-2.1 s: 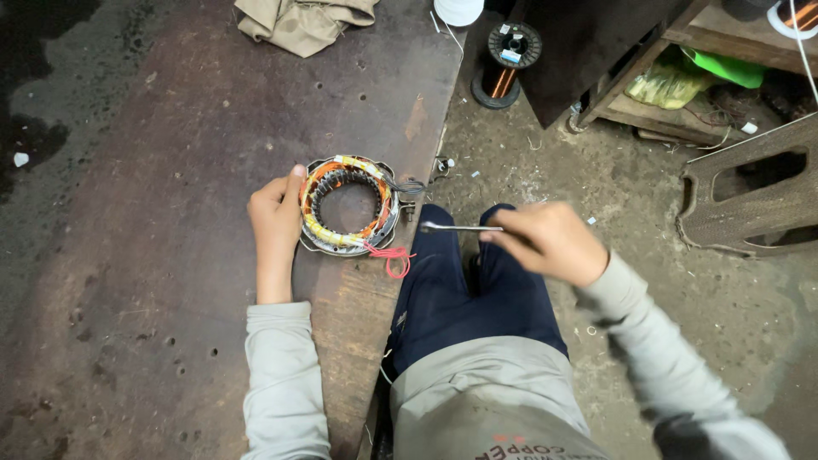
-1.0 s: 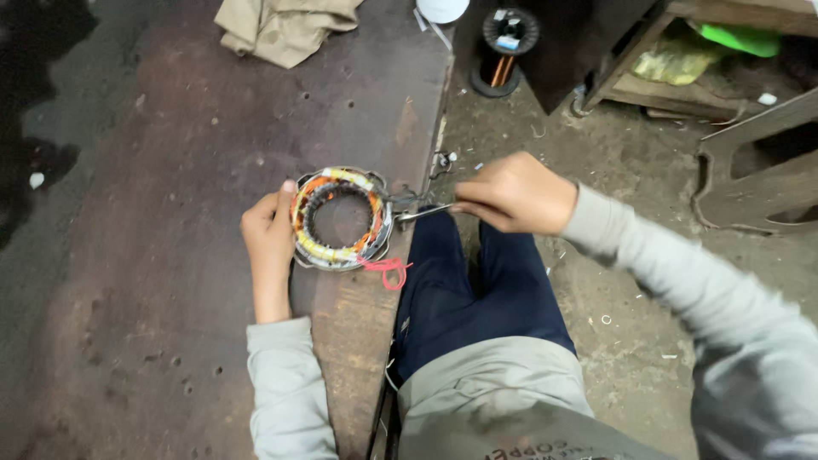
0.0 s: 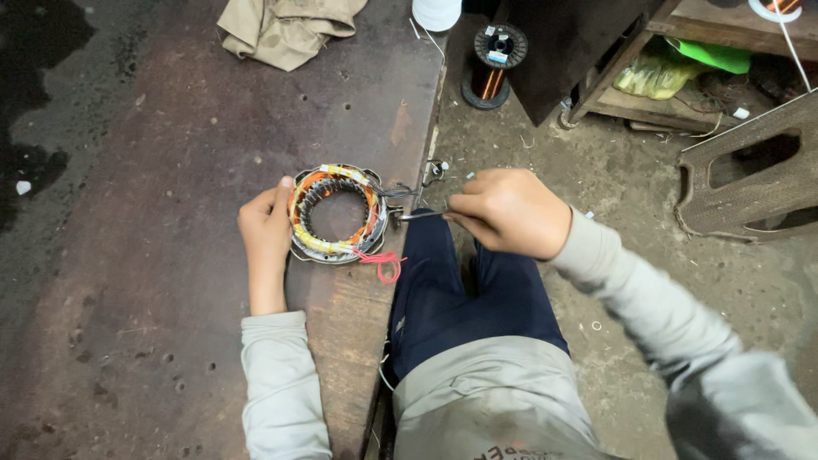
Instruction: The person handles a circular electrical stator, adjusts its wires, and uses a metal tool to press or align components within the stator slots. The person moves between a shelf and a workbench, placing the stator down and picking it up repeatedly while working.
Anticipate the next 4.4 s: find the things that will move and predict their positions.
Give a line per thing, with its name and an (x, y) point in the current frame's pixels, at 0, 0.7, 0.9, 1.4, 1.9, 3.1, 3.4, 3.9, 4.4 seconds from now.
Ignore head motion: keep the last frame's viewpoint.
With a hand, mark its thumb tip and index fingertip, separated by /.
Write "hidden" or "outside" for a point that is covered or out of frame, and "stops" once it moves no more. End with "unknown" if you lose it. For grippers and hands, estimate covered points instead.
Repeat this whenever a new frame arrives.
small metal wrench: (432, 215) (409, 202) (434, 214) (454, 251) (429, 201) (424, 237) (451, 232) (418, 200) (422, 225)
right hand: (457, 223)/(469, 215) (427, 204)/(428, 186) (454, 223)/(470, 218) (467, 257)/(467, 254) (448, 201)/(460, 191) (435, 248)/(436, 253) (469, 240)/(480, 241) (445, 197)/(458, 187) (430, 237)/(443, 243)

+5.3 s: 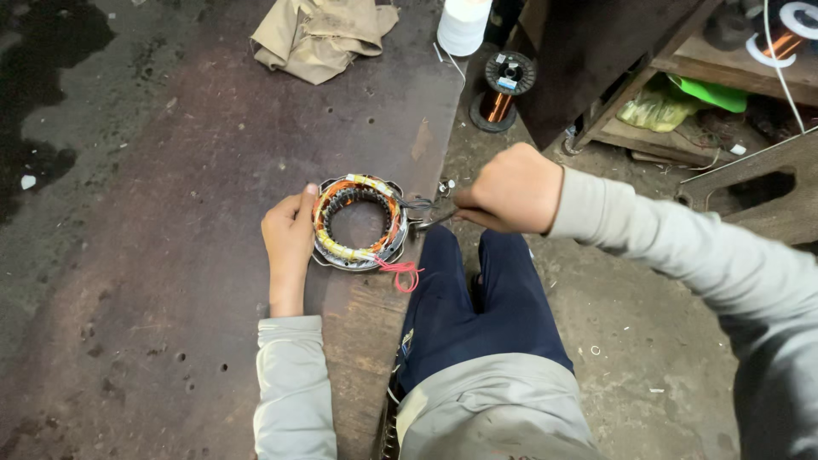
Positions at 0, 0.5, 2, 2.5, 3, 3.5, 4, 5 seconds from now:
small metal wrench: (446, 216) (412, 220) (444, 222) (449, 221) (430, 238) (461, 250) (445, 224) (446, 250)
right hand: (464, 217)/(480, 206) (439, 209)/(441, 203) (461, 225)/(477, 218) (461, 225)/(475, 218) (436, 246)/(444, 249) (479, 264)/(478, 256) (470, 226)/(468, 217) (451, 261)/(457, 265)

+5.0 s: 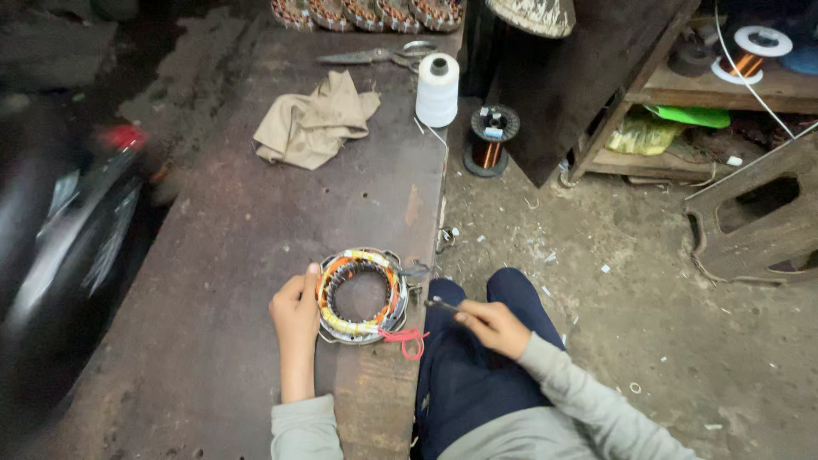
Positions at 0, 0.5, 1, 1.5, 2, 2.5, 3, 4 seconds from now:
small metal wrench: (452, 308) (449, 291) (441, 283) (445, 288) (469, 300) (444, 288) stops
right hand: (459, 319)/(466, 321) (467, 297)/(477, 291) (461, 284)/(469, 272) (448, 294)/(451, 292) (485, 312)/(488, 305) (459, 288)/(473, 278) (463, 293)/(471, 289) (465, 296)/(477, 293)

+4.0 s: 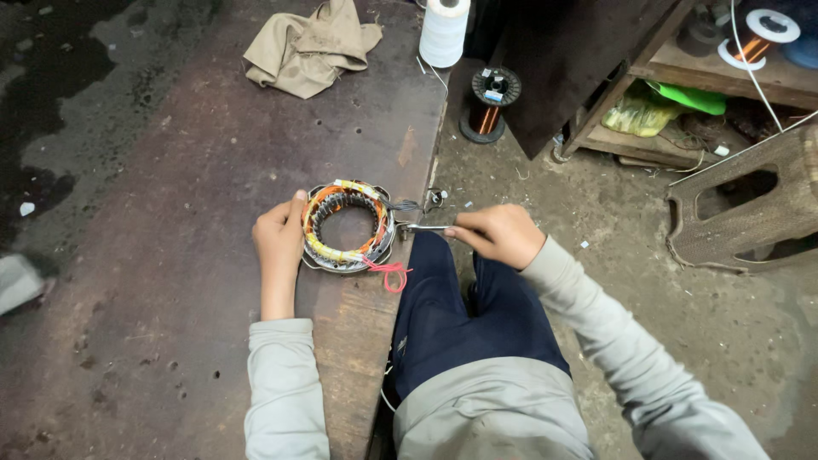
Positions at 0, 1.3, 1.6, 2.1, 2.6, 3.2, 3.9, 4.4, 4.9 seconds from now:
left hand: (300, 193)/(304, 204) (299, 196)/(303, 210) (302, 197)/(306, 211) (298, 195)/(304, 208) (299, 197)/(301, 218) (301, 196)/(303, 209) (302, 196)/(302, 205) (301, 197)/(303, 206) (231, 197)/(283, 180)
right hand: (451, 235)/(463, 234) (445, 251)/(453, 256) (451, 240)/(467, 239) (442, 227)/(457, 223) (437, 239)/(440, 241) (443, 238)/(443, 238) (460, 233)/(461, 237) (453, 225)/(471, 221) (441, 224)/(456, 214)

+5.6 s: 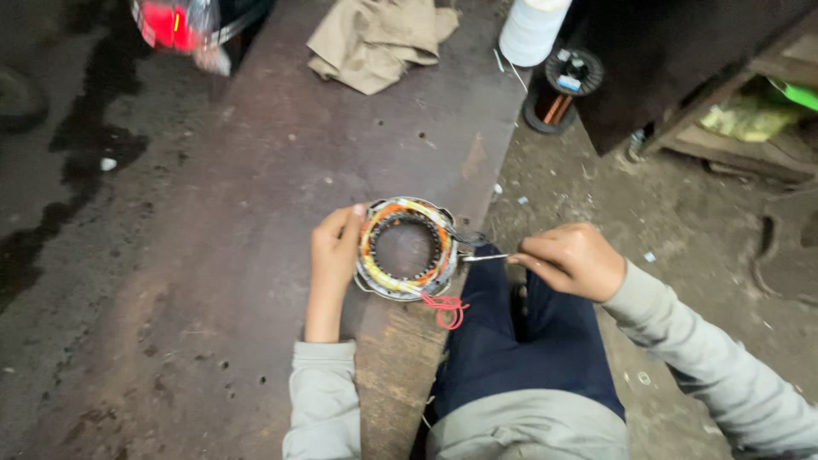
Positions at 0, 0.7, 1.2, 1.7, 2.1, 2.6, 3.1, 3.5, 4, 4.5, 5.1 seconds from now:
small metal wrench: (496, 257) (494, 262) (508, 255) (500, 290) (560, 296) (506, 280) (500, 270) (501, 263) (501, 253) (492, 253) (500, 260)
left hand: (360, 210)/(367, 207) (356, 208)/(363, 205) (362, 207)/(363, 215) (362, 207)/(364, 219) (363, 204)/(364, 217) (362, 204)/(361, 217) (363, 206)/(363, 218) (364, 207)/(363, 220) stops
right hand: (519, 265)/(529, 258) (510, 270)/(518, 270) (528, 264)/(532, 259) (507, 309)/(509, 314) (531, 308)/(526, 301) (521, 295)/(537, 303) (518, 284)/(540, 282) (525, 275)/(537, 263) (523, 259)/(535, 250) (514, 260)/(532, 251) (529, 270)/(537, 266)

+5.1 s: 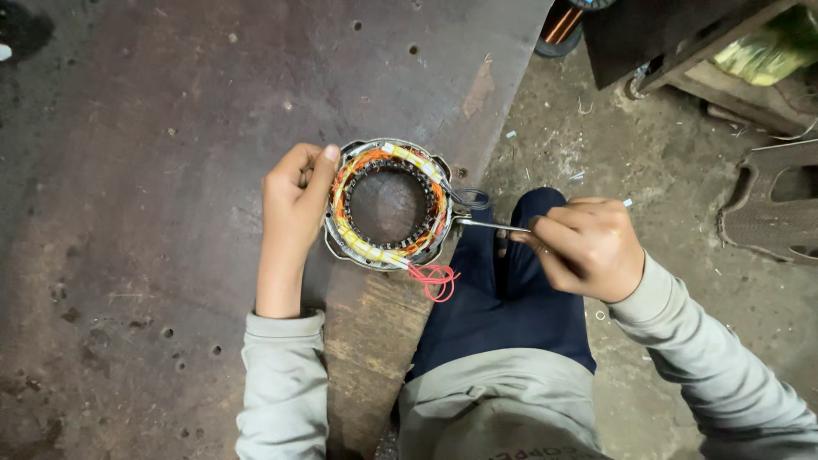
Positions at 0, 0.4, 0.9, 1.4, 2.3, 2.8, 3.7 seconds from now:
round wound stator in metal housing: (387, 204) (387, 202) (373, 199) (383, 204) (367, 205) (371, 205) (382, 231)
small metal wrench: (501, 227) (498, 226) (500, 227) (503, 239) (480, 270) (495, 263) (605, 266)
left hand: (333, 151)/(333, 171) (330, 149)/(327, 172) (326, 153)/(326, 169) (324, 212)/(313, 186) (321, 214)/(302, 191) (333, 215)/(303, 197) (407, 290)/(312, 243)
right hand: (534, 241)/(545, 238) (520, 234)/(533, 228) (522, 245)/(535, 241) (527, 258)/(528, 253) (502, 289)/(522, 294) (497, 287)/(513, 286) (619, 284)/(604, 280)

